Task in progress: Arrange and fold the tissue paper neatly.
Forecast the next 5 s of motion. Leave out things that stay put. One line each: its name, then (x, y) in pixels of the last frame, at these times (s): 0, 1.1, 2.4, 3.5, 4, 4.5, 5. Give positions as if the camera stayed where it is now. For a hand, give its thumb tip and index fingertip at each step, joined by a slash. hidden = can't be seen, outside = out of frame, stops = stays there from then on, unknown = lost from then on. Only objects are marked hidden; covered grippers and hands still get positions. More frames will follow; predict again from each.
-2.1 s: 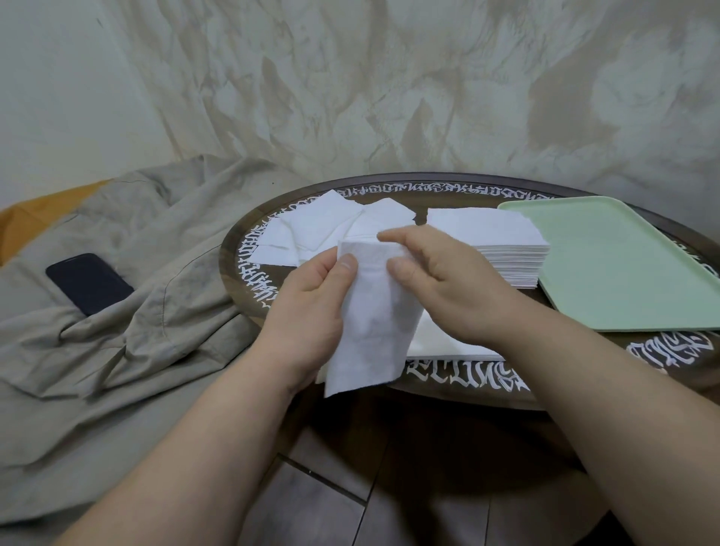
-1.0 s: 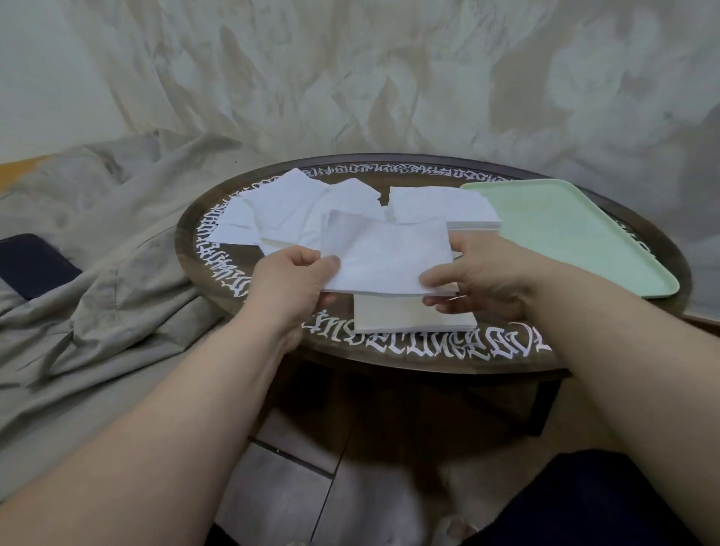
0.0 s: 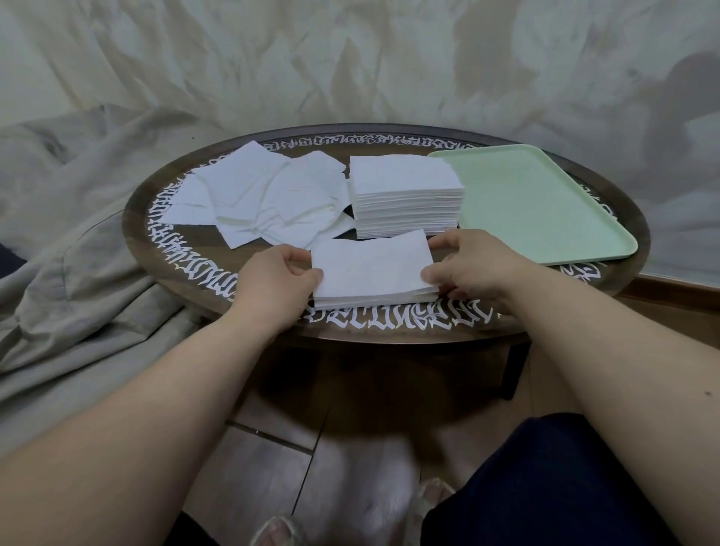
folded white tissues: (372, 268) (359, 267) (336, 277) stops
loose bunch of white tissues: hidden hidden (263, 185) (224, 203) (233, 204) (242, 186) (198, 176)
left hand: (316, 266)/(312, 257) (336, 309)/(319, 286) (251, 199)/(246, 173) (221, 220)/(192, 178) (210, 180)/(180, 180) (235, 175)/(227, 171) (164, 163)/(171, 141)
right hand: (424, 276)/(418, 251) (397, 289)/(414, 291) (265, 205)/(284, 167) (223, 172)/(255, 150) (256, 181)/(251, 183) (260, 181)/(259, 170) (254, 132)/(263, 165)

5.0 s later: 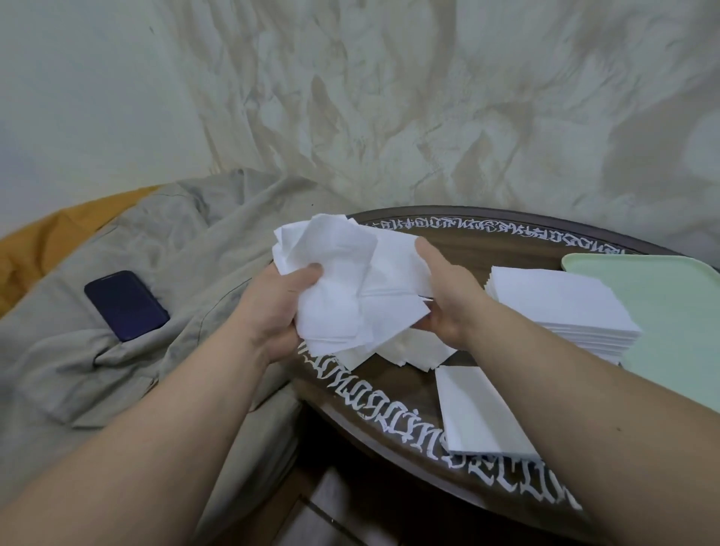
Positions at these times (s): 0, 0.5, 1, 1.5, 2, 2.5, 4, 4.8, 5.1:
loose bunch of white tissues: (349, 284) (371, 324) (365, 361) (409, 384) (410, 383) (417, 381) (409, 370) (419, 364) (415, 359)
left hand: (324, 273)/(333, 252) (319, 345)/(334, 313) (352, 354)/(356, 333) (387, 367)/(420, 363) (416, 369)/(420, 344) (420, 360)/(446, 351) (441, 368)/(432, 357) (413, 353)/(435, 358) (414, 351)/(439, 353)
right hand: (410, 246)/(404, 271) (430, 294)/(426, 281) (484, 292)/(494, 284) (456, 413)/(426, 398) (447, 352)/(425, 389) (409, 392)/(440, 356) (445, 354)/(439, 362) (503, 331)/(487, 328) (435, 364)/(428, 341)

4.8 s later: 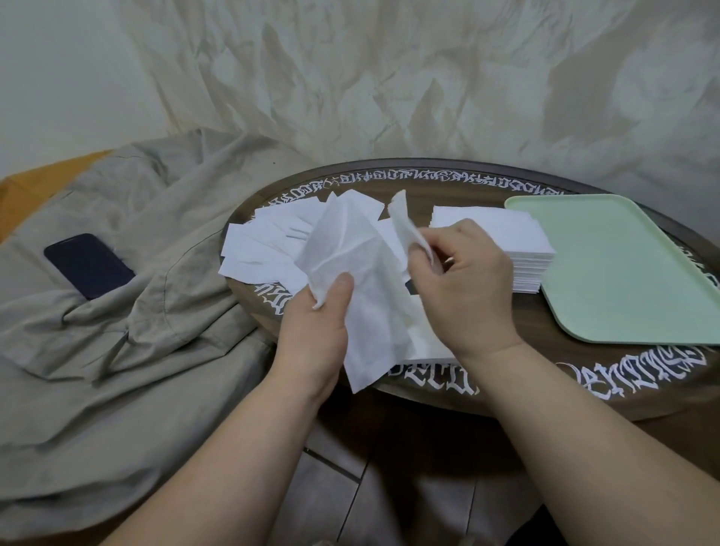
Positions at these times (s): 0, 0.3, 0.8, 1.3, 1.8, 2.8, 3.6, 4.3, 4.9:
loose bunch of white tissues: (351, 281) (346, 276) (345, 262) (341, 261) (343, 261) (351, 255) (330, 261) (359, 246) (361, 243)
folded white tissues: hidden hidden hidden hidden hidden hidden (386, 309) (390, 335) (381, 335)
left hand: (347, 274)/(364, 274) (346, 270)/(364, 268) (356, 278)/(370, 288) (347, 275)/(355, 285) (353, 269)/(364, 273) (355, 276)/(369, 280) (330, 266)/(338, 254) (369, 290)/(379, 269) (368, 291)/(383, 275)
right hand: (421, 247)/(408, 247) (363, 279)/(359, 262) (360, 286)/(365, 287) (361, 281)/(356, 283) (359, 281)/(353, 283) (373, 270)/(379, 268) (413, 266)/(421, 266) (384, 267)/(384, 271) (378, 269)/(380, 273)

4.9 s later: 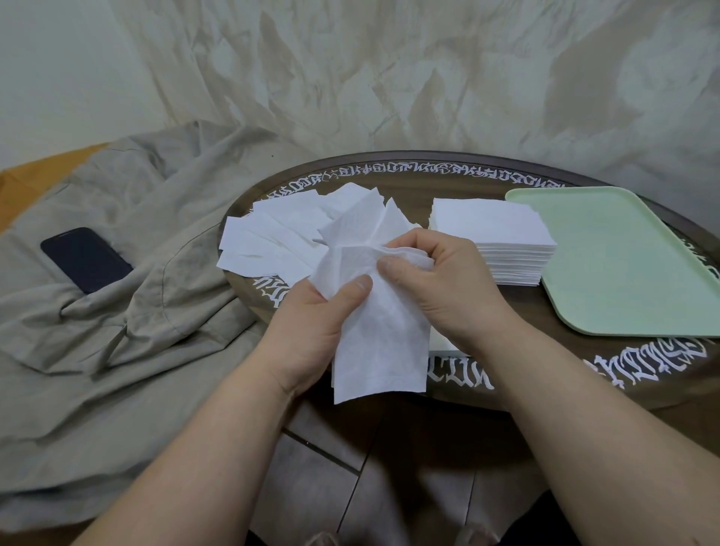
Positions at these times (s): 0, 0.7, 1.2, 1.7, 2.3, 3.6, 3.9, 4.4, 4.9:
loose bunch of white tissues: (360, 234) (354, 236) (349, 242) (344, 253) (341, 265) (314, 251) (342, 245) (350, 238) (360, 224)
folded white tissues: (380, 326) (371, 319) (378, 321) (400, 313) (411, 300) (383, 337) (391, 330) (392, 322) (379, 320)
left hand: (368, 282)/(382, 266) (359, 274)/(379, 274) (359, 267)/(367, 260) (338, 264)/(342, 252) (333, 271)/(333, 259) (316, 251)/(321, 244) (366, 266)/(368, 264) (363, 266)/(373, 263) (356, 280)/(364, 269)
right hand: (377, 261)/(379, 264) (362, 275)/(384, 262) (389, 283)/(375, 283) (406, 269)/(410, 285) (432, 255)/(418, 262) (400, 308)/(404, 306) (389, 276)/(392, 284) (383, 261)/(391, 268) (376, 257)/(385, 261)

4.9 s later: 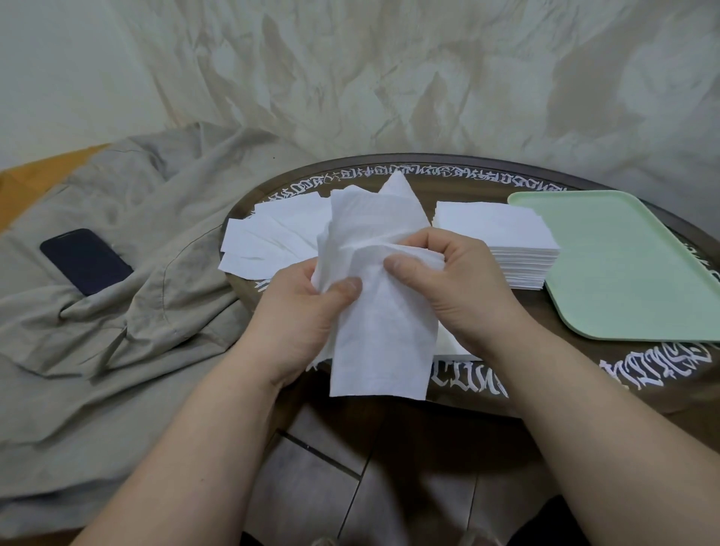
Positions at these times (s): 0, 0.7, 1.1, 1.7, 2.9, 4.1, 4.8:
loose bunch of white tissues: (366, 227) (344, 269) (343, 266) (357, 261) (326, 318) (331, 334) (331, 334)
folded white tissues: (385, 324) (405, 336) (404, 338) (410, 336) (408, 262) (521, 283) (488, 301)
left hand: (361, 284)/(369, 273) (357, 280)/(369, 280) (346, 272)/(368, 284) (372, 277)/(380, 290) (313, 296)/(263, 261) (441, 260)/(452, 256) (395, 294)/(392, 289)
right hand: (382, 261)/(391, 265) (390, 267)/(399, 275) (388, 274)/(395, 279) (388, 268)/(394, 267) (428, 235)/(411, 239) (477, 283)/(469, 253) (497, 310)/(493, 272)

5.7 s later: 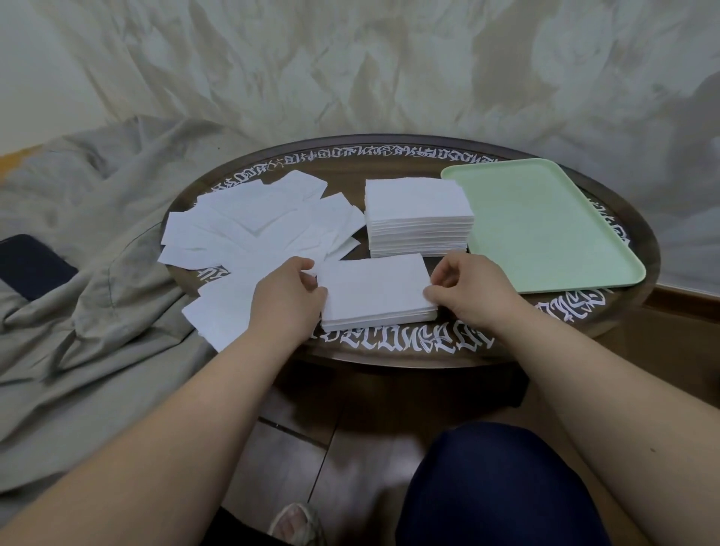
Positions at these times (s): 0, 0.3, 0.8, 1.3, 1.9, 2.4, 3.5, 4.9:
loose bunch of white tissues: (225, 308) (225, 308) (225, 308) (225, 308) (211, 307) (143, 258) (256, 269) (206, 264)
folded white tissues: (375, 287) (376, 288) (374, 289) (326, 293) stops
left hand: (317, 283)/(311, 260) (352, 321)/(338, 297) (346, 323)/(332, 318) (287, 281)/(276, 255) (237, 316)/(235, 313) (234, 279)/(246, 248) (272, 255)/(274, 260) (255, 250)/(263, 242)
right hand: (425, 290)/(431, 285) (412, 316)/(426, 301) (417, 310)/(420, 310) (366, 280)/(373, 279) (271, 350)/(258, 333) (294, 230)/(286, 259) (324, 226)/(323, 237) (342, 235)/(329, 230)

